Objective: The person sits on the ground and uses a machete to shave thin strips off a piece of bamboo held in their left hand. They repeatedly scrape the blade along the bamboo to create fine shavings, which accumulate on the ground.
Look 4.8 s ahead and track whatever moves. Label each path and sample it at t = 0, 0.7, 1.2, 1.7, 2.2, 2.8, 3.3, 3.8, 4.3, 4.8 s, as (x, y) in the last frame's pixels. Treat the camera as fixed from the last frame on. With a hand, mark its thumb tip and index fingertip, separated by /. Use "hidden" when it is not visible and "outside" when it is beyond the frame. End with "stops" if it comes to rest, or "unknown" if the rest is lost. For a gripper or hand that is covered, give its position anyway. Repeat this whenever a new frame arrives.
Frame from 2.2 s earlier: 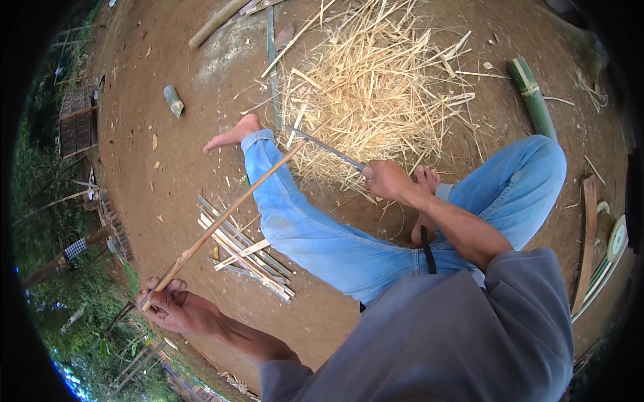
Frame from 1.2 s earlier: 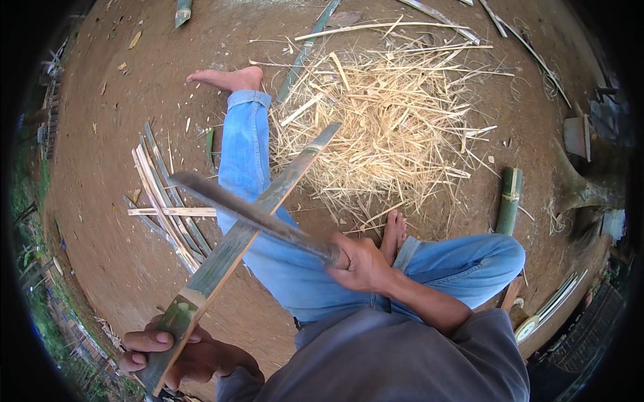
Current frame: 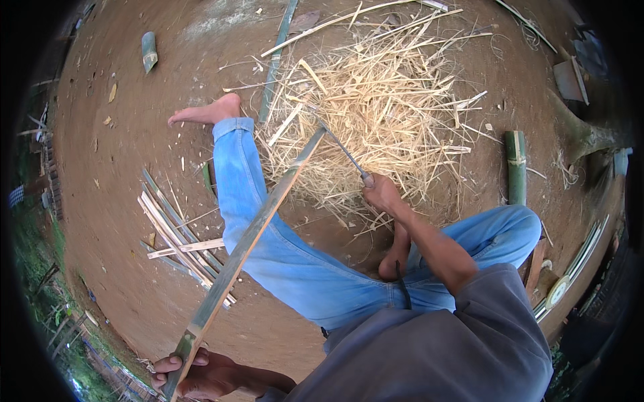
split bamboo slat: (243, 249) (228, 241) (229, 235) (227, 237) (226, 235) (224, 232) (223, 233) (224, 230) (222, 229) (219, 232)
machete: (344, 150) (265, 220) (341, 138) (291, 182) (302, 165) (308, 157) (315, 159) (317, 151) (341, 140) (280, 189)
left hand: (175, 392)/(157, 367) (148, 370)/(157, 352) (141, 359)/(152, 350) (143, 357)/(149, 355) (141, 354)/(141, 351) (140, 345)/(148, 345) (138, 344)/(144, 342) (141, 350)/(148, 336) (139, 343)/(144, 330) (135, 334)/(143, 334)
right hand: (362, 190)/(367, 190) (328, 240)/(330, 231) (362, 178)/(365, 178) (339, 219)/(339, 212) (343, 194)/(345, 190) (350, 190)/(354, 185) (358, 182)/(360, 180) (351, 185)/(354, 184) (360, 175)/(362, 173) (332, 208)/(335, 205)

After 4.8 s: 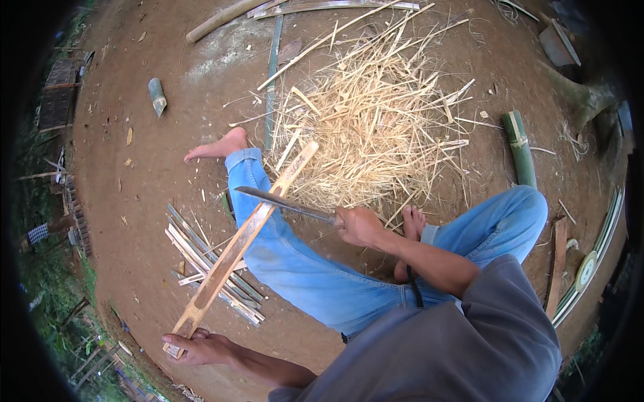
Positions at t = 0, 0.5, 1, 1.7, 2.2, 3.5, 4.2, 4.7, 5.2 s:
split bamboo slat: (238, 246) (240, 245) (241, 243) (237, 242) (234, 244) (223, 252) (232, 248) stops
machete: (292, 205) (301, 190) (314, 174) (342, 156) (351, 164) (294, 197) (334, 170) (304, 202) (326, 174)
left hand: (162, 333)/(170, 336) (163, 336)/(170, 339) (164, 333)/(170, 337) (161, 327)/(165, 331) (153, 321)/(154, 314) (139, 356)/(148, 335) (139, 356)/(146, 339) (144, 356)/(153, 335) (141, 353)/(153, 334)
right hand: (341, 217)/(345, 214) (349, 210)/(351, 206) (354, 197)/(358, 193) (367, 182)/(371, 180) (372, 193)/(378, 192) (342, 211)/(347, 210) (357, 200)/(360, 200) (348, 219)/(351, 216) (351, 199)/(355, 202)

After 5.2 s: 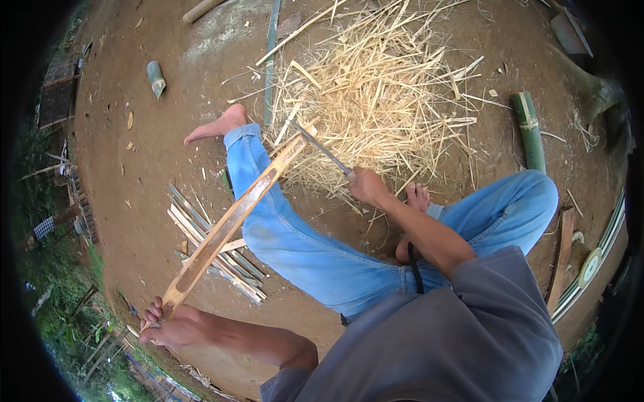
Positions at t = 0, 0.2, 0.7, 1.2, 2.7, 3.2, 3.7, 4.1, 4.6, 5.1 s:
split bamboo slat: (227, 224) (225, 223) (223, 226) (225, 221) (216, 257) (224, 248) (219, 267) (215, 267) (214, 263) (217, 257)
machete: (325, 150) (327, 146) (311, 149) (329, 143) (252, 233) (312, 159) (336, 165) (347, 161) stops
left hand: (138, 340)/(149, 321) (136, 334)/(147, 318) (134, 329)/(145, 316) (137, 319)/(149, 313) (141, 347)/(159, 331) (152, 335)/(164, 320) (135, 334)/(154, 322) (131, 336)/(135, 321) (123, 333)/(134, 323) (118, 327)/(139, 324)
right hand: (351, 176)/(356, 178) (346, 178)/(351, 180) (341, 176)/(345, 176) (351, 169)/(357, 173) (327, 254)/(332, 238) (344, 203)/(353, 199) (361, 205)/(370, 201) (368, 203)/(378, 203) (370, 204)/(383, 206) (367, 202)/(378, 200)

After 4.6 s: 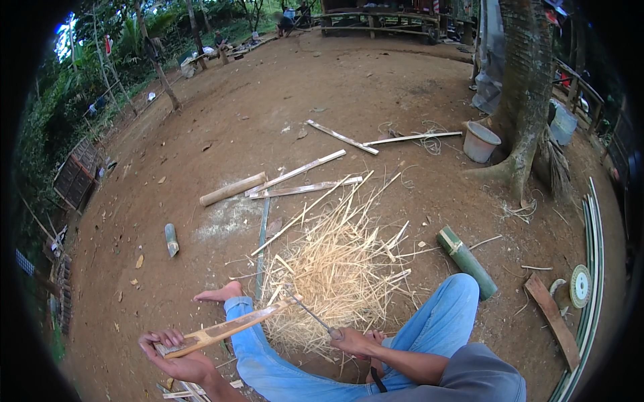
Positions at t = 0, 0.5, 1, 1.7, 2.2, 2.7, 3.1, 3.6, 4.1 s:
split bamboo slat: (226, 329) (228, 330) (232, 327) (236, 340) (237, 341) (242, 343) (246, 344) (233, 349) (240, 356)
machete: (313, 315) (311, 315) (262, 324) (288, 327) (273, 335) (261, 347) (274, 337) (278, 330) (263, 348)
left hand: (141, 346)/(156, 343) (136, 344)/(156, 350) (140, 343)/(161, 350) (141, 374)/(166, 378) (137, 378)/(164, 383) (141, 386)/(171, 390) (148, 391)/(180, 397) (151, 387)/(168, 384) (171, 399)/(164, 385)
right hand: (332, 342)/(343, 344) (330, 342)/(340, 342) (307, 359)/(307, 347) (315, 355)/(316, 349) (313, 355)/(312, 349) (311, 363)/(309, 358) (315, 356)/(315, 350) (311, 355)/(312, 352) (315, 368)/(313, 363)

